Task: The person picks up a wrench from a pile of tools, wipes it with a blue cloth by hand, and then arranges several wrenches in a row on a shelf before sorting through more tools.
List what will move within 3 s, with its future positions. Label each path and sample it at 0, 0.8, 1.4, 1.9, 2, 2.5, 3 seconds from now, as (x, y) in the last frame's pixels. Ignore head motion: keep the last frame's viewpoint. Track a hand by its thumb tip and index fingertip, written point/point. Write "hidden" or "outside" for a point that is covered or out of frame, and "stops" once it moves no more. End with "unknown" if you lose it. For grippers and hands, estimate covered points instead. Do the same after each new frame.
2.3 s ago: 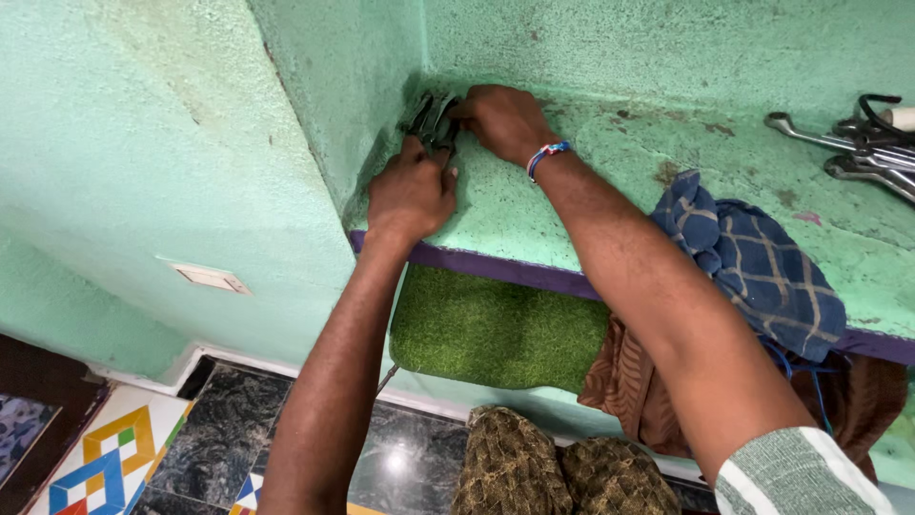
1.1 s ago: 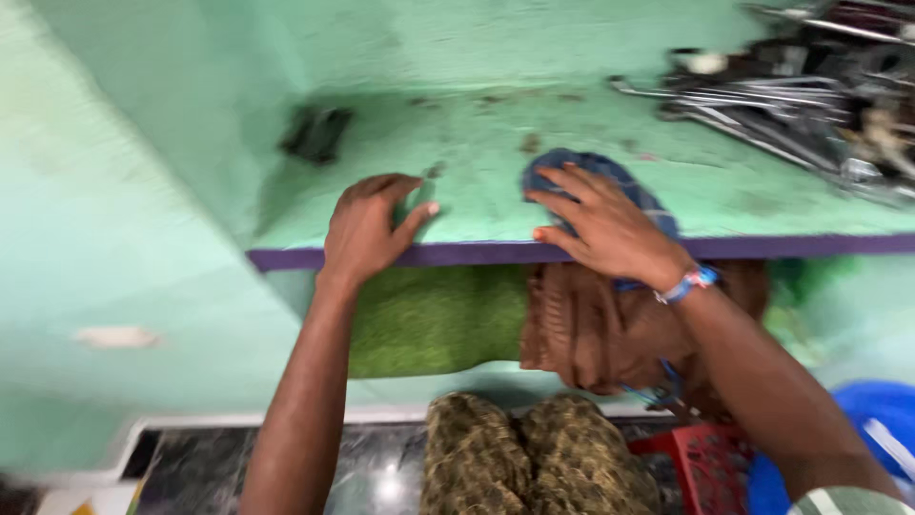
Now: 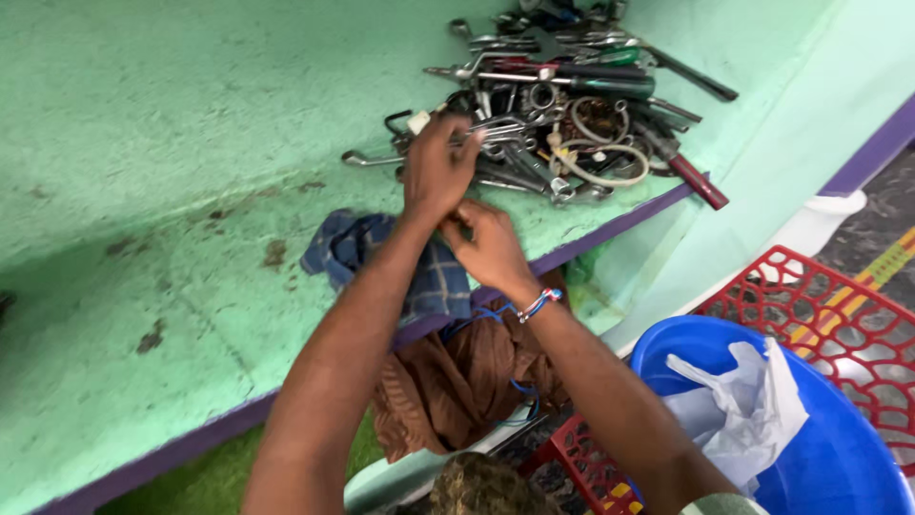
left hand: (483, 132)/(466, 124) (477, 136)/(463, 133) (480, 138)/(469, 132) (478, 145)/(469, 136) (480, 145)/(470, 134) (481, 151)/(473, 136) (469, 158)/(458, 148)
right hand: (445, 226)/(445, 214) (608, 9)/(597, 12) (572, 6)/(589, 14) outside (557, 12)/(569, 6) (720, 149)/(715, 150) (636, 237)/(631, 234)

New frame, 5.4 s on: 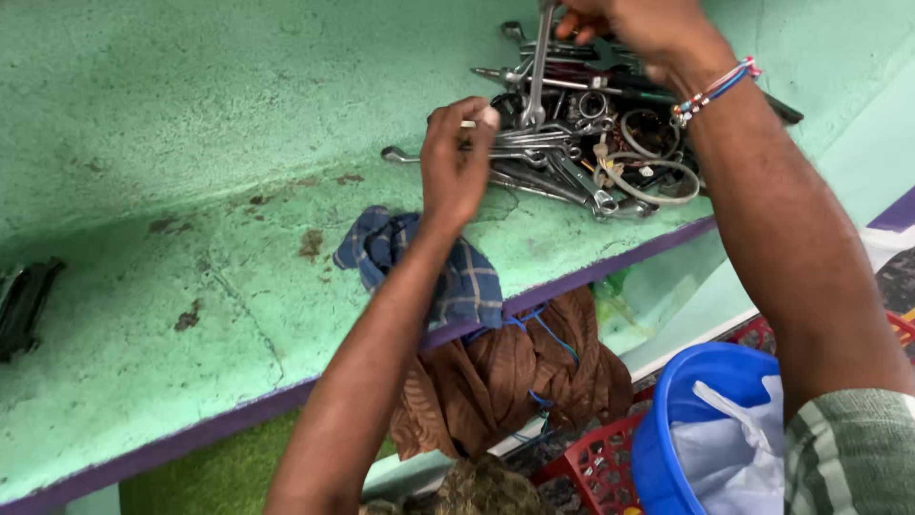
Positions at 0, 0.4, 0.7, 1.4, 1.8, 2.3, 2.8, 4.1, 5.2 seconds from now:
blue checked cloth: (407, 260) (407, 260) (407, 260) (405, 258) (386, 230) (395, 230) (373, 252) (373, 235) (344, 259)
silver open-ended wrench: (539, 60) (484, 171) (357, 201) (286, 233) (290, 234) (280, 230) (312, 257) (302, 242) (320, 253)
left hand: (492, 119)/(484, 101) (480, 240)/(489, 230) (373, 268)/(378, 258) (307, 284)/(306, 271) (306, 285)/(308, 271) (299, 279)/(300, 267) (313, 294)/(314, 275) (282, 283)/(284, 282) (304, 285)/(306, 301)
right hand: outside/(558, 8) (495, 106)/(483, 102) (414, 181)/(396, 164) (358, 242)/(368, 243) (382, 153)/(397, 163) (370, 123)/(383, 135) (322, 217)/(318, 193) (369, 179)/(363, 184) (330, 216)/(337, 227)

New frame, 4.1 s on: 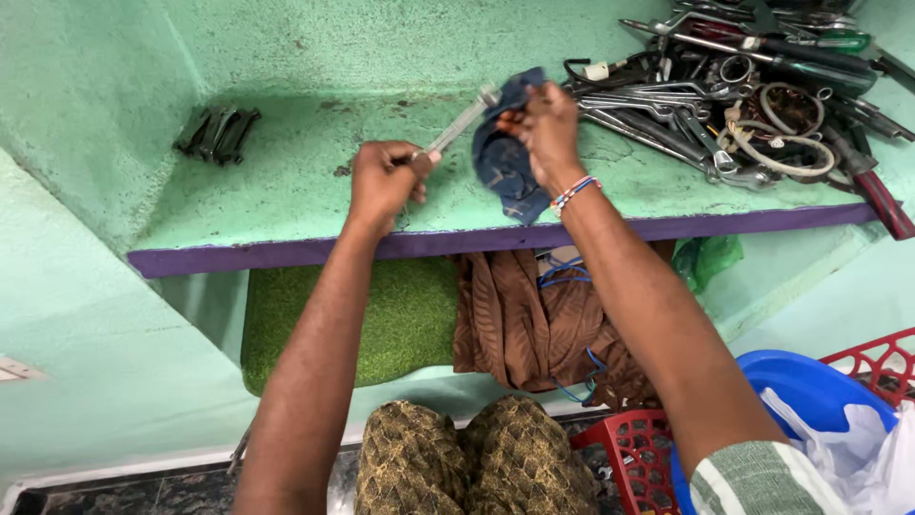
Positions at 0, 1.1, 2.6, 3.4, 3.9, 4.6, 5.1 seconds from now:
blue checked cloth: (508, 154) (479, 169) (482, 162) (480, 159) (502, 154) (488, 170) (486, 171)
silver open-ended wrench: (457, 127) (469, 140) (475, 137) (480, 128) (430, 145) (453, 144) (457, 160)
left hand: (433, 157)/(432, 160) (449, 164)/(445, 181) (453, 166)/(446, 184) (458, 171)/(449, 186) (428, 127)/(424, 144) (426, 158)/(424, 154) (456, 179)/(454, 170)
right hand: (524, 93)/(518, 96) (485, 113)/(486, 127) (455, 153)/(458, 148) (461, 140)/(465, 138) (446, 166)/(439, 162) (477, 135)/(471, 132) (480, 138)/(471, 139)

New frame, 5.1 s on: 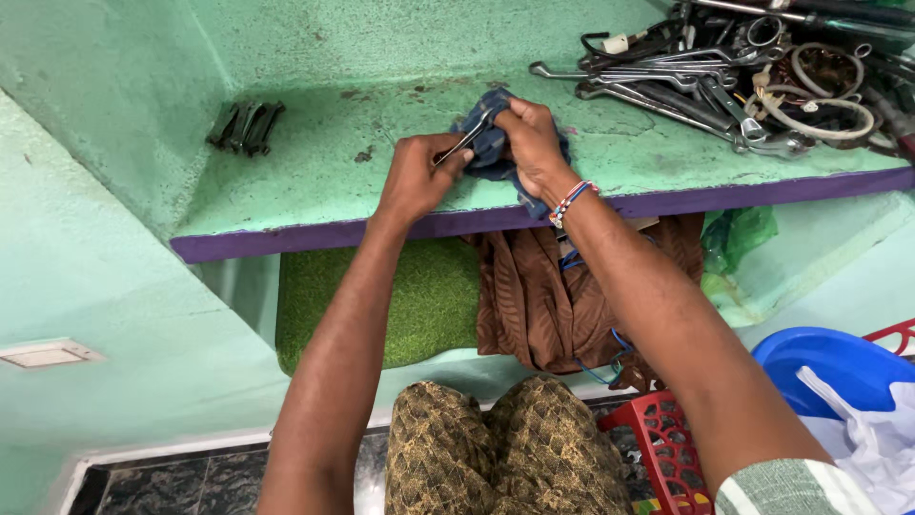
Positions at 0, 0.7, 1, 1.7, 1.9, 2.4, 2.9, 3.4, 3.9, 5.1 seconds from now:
blue checked cloth: (496, 146) (516, 139) (512, 156) (503, 152) (503, 150) (504, 145) (495, 159) (498, 155) (528, 139) (522, 145)
silver open-ended wrench: (467, 137) (474, 118) (471, 132) (464, 136) (466, 127) (469, 128) (459, 132) (461, 131) (478, 118) (488, 128)
left hand: (467, 157)/(465, 148) (459, 142)/(464, 145) (463, 149)/(466, 151) (459, 152)/(451, 172) (453, 148)/(449, 166) (453, 146)/(448, 160) (448, 148)/(439, 152) (451, 147)/(441, 153) (450, 135)/(445, 140) (479, 183)/(469, 151)
right hand: (492, 114)/(482, 116) (515, 95)/(508, 81) (483, 136)/(470, 118) (491, 108)/(482, 109) (496, 115)/(484, 99) (507, 97)/(502, 92) (477, 126)/(462, 113) (484, 119)/(472, 109) (536, 85)/(533, 54) (514, 84)/(522, 98)

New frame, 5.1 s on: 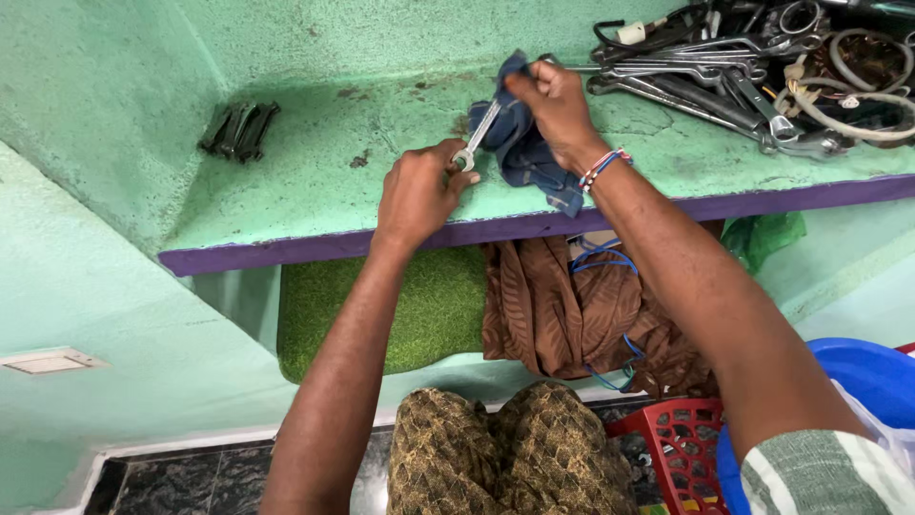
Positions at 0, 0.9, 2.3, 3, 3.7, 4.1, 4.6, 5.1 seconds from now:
blue checked cloth: (520, 140) (507, 146) (509, 139) (495, 155) stops
silver open-ended wrench: (485, 123) (494, 113) (372, 120) (245, 124) (212, 126) (213, 128) (211, 133) (207, 135)
left hand: (476, 181)/(465, 149) (481, 173)/(463, 141) (367, 142)/(354, 140) (242, 157)/(205, 124) (178, 167)/(178, 159) (182, 167)/(181, 159) (195, 169)/(182, 157) (193, 168)/(174, 160)
right hand: (511, 76)/(520, 90) (493, 100)/(490, 102) (492, 97)/(503, 97) (257, 88)/(260, 79) (230, 90)/(228, 92) (223, 96)/(227, 104) (215, 105)/(221, 102) (215, 105)/(231, 97)

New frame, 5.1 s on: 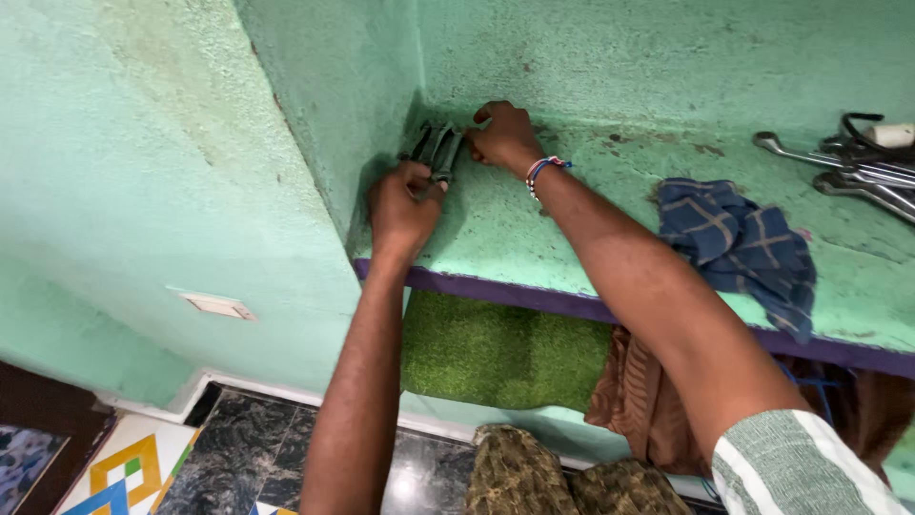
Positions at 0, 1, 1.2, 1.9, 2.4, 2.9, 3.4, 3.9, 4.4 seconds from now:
silver open-ended wrench: (450, 154) (516, 144) (516, 144) hidden hidden hidden hidden hidden hidden
left hand: (441, 186)/(427, 174) (762, 328)/(809, 255) (762, 293)/(796, 249) (755, 315)/(794, 257) (759, 325)/(802, 260) outside outside outside outside
right hand: (464, 128)/(475, 121) (878, 362)/(898, 281) (893, 358)/(911, 278) (908, 358)/outside (908, 370)/outside outside outside outside outside

